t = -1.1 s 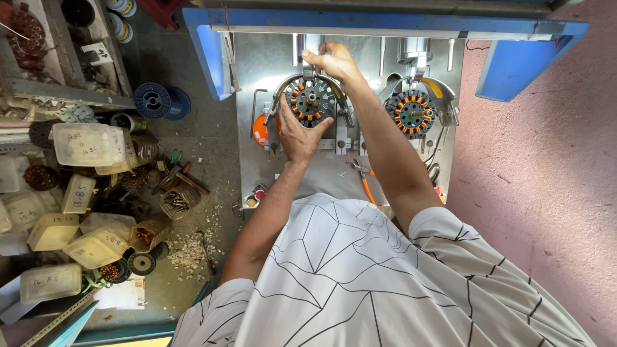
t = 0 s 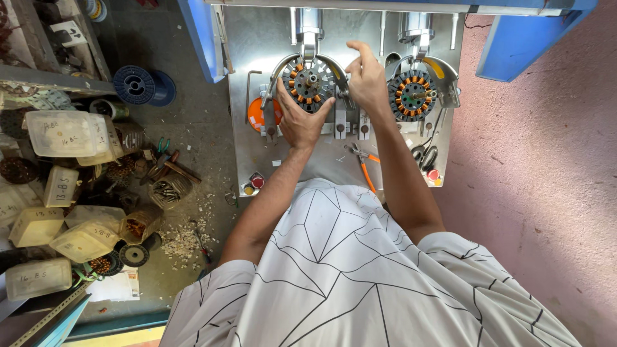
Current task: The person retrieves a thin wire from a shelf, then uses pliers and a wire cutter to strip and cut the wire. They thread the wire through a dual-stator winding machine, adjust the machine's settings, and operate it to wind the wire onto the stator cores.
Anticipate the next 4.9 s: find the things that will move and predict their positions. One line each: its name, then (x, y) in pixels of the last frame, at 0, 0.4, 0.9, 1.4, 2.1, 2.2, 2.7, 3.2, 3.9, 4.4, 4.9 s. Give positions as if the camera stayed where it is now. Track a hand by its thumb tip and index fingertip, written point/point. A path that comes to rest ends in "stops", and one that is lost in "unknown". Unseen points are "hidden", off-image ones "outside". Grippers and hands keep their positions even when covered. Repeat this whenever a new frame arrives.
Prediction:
left hand: (333, 99)/(277, 78) (327, 102)/(277, 78) (302, 120)/(293, 110) (302, 95)/(299, 84) (287, 80)/(294, 75) (283, 78)/(294, 73) (301, 87)/(299, 78) (306, 88)/(302, 77) (306, 86)/(302, 75) (284, 74)/(296, 66) (286, 71)/(297, 68)
right hand: (355, 63)/(350, 43) (366, 131)/(341, 121) (304, 126)/(286, 113) (258, 50)/(255, 56) (274, 57)/(274, 58) (274, 57)/(274, 59) (273, 58)/(274, 56) (265, 58)/(271, 52) (272, 54)/(268, 49) (269, 49)/(269, 42) (274, 56)/(271, 43)

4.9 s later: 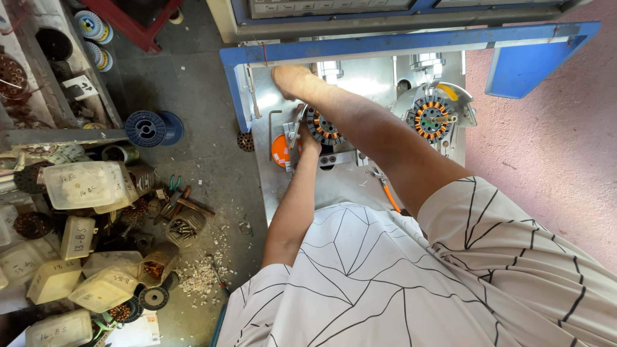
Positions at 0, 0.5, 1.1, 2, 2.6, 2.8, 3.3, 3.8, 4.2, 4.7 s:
orange-handled cutting pliers: (386, 186) (386, 186) (386, 186) (398, 185) (397, 186) (399, 185) (418, 183) stops
left hand: (302, 107)/(311, 103) (302, 108)/(311, 105) (318, 124)/(314, 118) (303, 223)/(293, 215) (304, 226)/(295, 215) (303, 226)/(292, 213) (316, 216)/(307, 203) (293, 218)/(284, 208) (294, 217)/(282, 213) (294, 215)/(280, 214)
right hand: (293, 96)/(288, 84) (291, 92)/(288, 85) (267, 71)/(267, 69) (377, 201)/(377, 196) (374, 200)/(374, 193) (381, 200)/(381, 193) (407, 193)/(403, 188) (396, 192)/(397, 185) (381, 182)/(383, 178) (373, 107)/(381, 89)

